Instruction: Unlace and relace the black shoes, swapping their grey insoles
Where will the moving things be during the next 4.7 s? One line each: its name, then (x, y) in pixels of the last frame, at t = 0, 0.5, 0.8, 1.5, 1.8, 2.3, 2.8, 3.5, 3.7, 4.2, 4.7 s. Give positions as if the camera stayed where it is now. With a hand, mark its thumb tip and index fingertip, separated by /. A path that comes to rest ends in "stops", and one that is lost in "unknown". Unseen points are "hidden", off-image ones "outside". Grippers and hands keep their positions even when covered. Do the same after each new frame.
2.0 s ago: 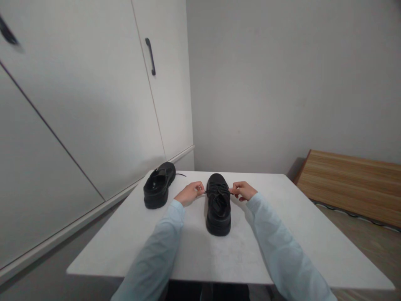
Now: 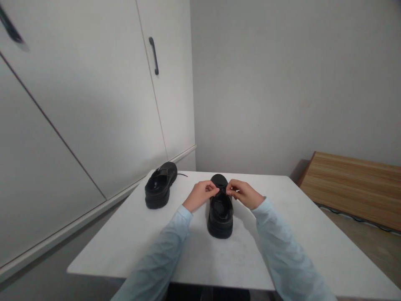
left hand: (220, 190)/(217, 193) (224, 190)/(222, 192) (225, 192)/(222, 192) (224, 194)/(224, 191) (222, 193)/(225, 192) (216, 187)/(213, 187) (203, 179)/(201, 181) (198, 173)/(196, 179) (203, 173)/(204, 178) stops
right hand: (226, 192)/(228, 194) (224, 186)/(224, 190) (225, 185)/(226, 188) (226, 188)/(229, 191) (226, 192)/(228, 195) (229, 189)/(232, 191) (233, 190)/(238, 194) (249, 185)/(248, 188) (243, 174)/(243, 181) (245, 176)/(248, 182) (243, 181)/(249, 187)

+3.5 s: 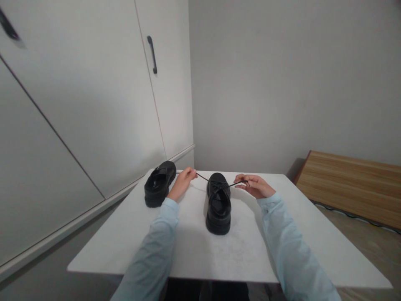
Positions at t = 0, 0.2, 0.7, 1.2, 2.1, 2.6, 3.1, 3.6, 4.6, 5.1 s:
left hand: (198, 171)/(196, 177) (203, 171)/(204, 176) (205, 169)/(202, 175) (205, 171)/(201, 177) (217, 190)/(217, 190) (212, 191)/(212, 191) (212, 191)/(213, 191) (210, 189)/(214, 193) (219, 184)/(219, 184) (221, 186)/(220, 186)
right hand: (248, 181)/(247, 185) (241, 171)/(242, 178) (243, 173)/(247, 179) (241, 178)/(247, 184) (227, 186)/(229, 192) (227, 201)/(234, 205) (222, 196)/(217, 195) (225, 189)/(217, 187) stops

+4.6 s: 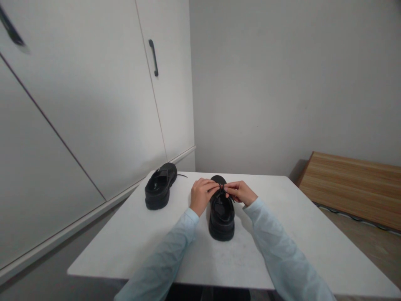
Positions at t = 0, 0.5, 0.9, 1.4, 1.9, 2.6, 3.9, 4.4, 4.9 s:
left hand: (219, 187)/(219, 187) (221, 189)/(220, 189) (221, 190)/(221, 190) (221, 191)/(221, 192) (218, 191)/(220, 192) (218, 190)/(217, 191) (215, 195)/(210, 198) (206, 181)/(206, 186) (205, 187)/(204, 189)
right hand: (223, 189)/(220, 190) (223, 191)/(219, 191) (223, 191)/(219, 189) (224, 191)/(222, 191) (227, 191)/(228, 192) (224, 191)/(230, 195) (229, 196)/(236, 199) (231, 180)/(233, 186) (221, 191)/(221, 184)

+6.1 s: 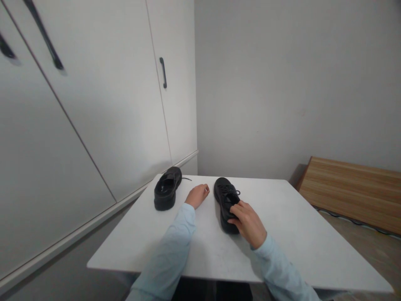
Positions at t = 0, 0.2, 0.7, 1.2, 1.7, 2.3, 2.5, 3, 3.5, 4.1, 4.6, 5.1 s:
black shoe: (227, 205) (239, 194) (265, 184) (270, 190) stops
black shoelace: (229, 190) (240, 180) (267, 173) (272, 180) stops
black shoe: (167, 188) (167, 188) (167, 188) (167, 188) (167, 188) (167, 188) (167, 188) (167, 188) (168, 184) (171, 186) (196, 190) (218, 202)
left hand: (208, 192)/(209, 192) (208, 192)/(209, 193) (208, 192)/(210, 193) (208, 192)/(209, 193) (208, 193)/(209, 194) (207, 192)/(208, 193) (207, 196)/(207, 197) (197, 191)/(196, 191) (174, 194)/(173, 186) (176, 191)/(179, 188) (201, 198)/(203, 196) (227, 215)/(230, 214)
right hand: (231, 217)/(232, 220) (244, 205)/(245, 207) (269, 193)/(273, 195) (278, 198)/(277, 196) (255, 189)/(251, 185) (224, 208)/(217, 206) (225, 207)/(219, 204) (227, 206)/(222, 203) (228, 208)/(222, 206) (229, 206)/(224, 204) (230, 206)/(224, 203) (233, 197)/(229, 193)

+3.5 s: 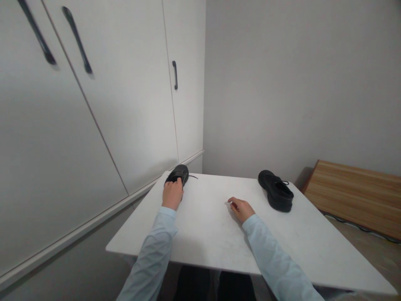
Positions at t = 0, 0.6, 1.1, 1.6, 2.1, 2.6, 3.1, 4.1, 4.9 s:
black shoe: (176, 181) (179, 182) (203, 187) (223, 199) (229, 203) stops
grey insole: hidden hidden (173, 187) (173, 187) (173, 187) (173, 187) (173, 187) hidden (208, 197)
left hand: (182, 190)/(181, 183) (184, 186)/(187, 184) (208, 194)/(210, 192) (232, 211)/(235, 211) (244, 216)/(245, 216) (245, 218)/(245, 213) (195, 190)/(194, 186) unknown
right hand: (233, 206)/(227, 203) (234, 204)/(229, 202) (235, 203)/(229, 201) (238, 195)/(235, 191) (236, 195)/(235, 188) (237, 194)/(235, 187) (237, 195)/(236, 187) (238, 193)/(237, 187) (239, 191)/(239, 186)

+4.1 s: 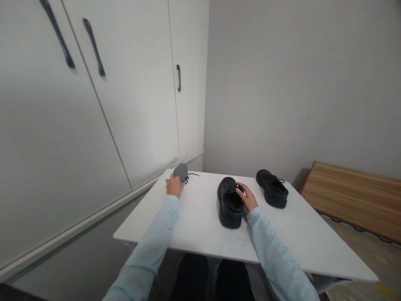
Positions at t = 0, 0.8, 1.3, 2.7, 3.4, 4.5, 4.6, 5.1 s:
black shoelace: (187, 178) (187, 178) (187, 178) (190, 176) (201, 180) (205, 184) (206, 183) (206, 181)

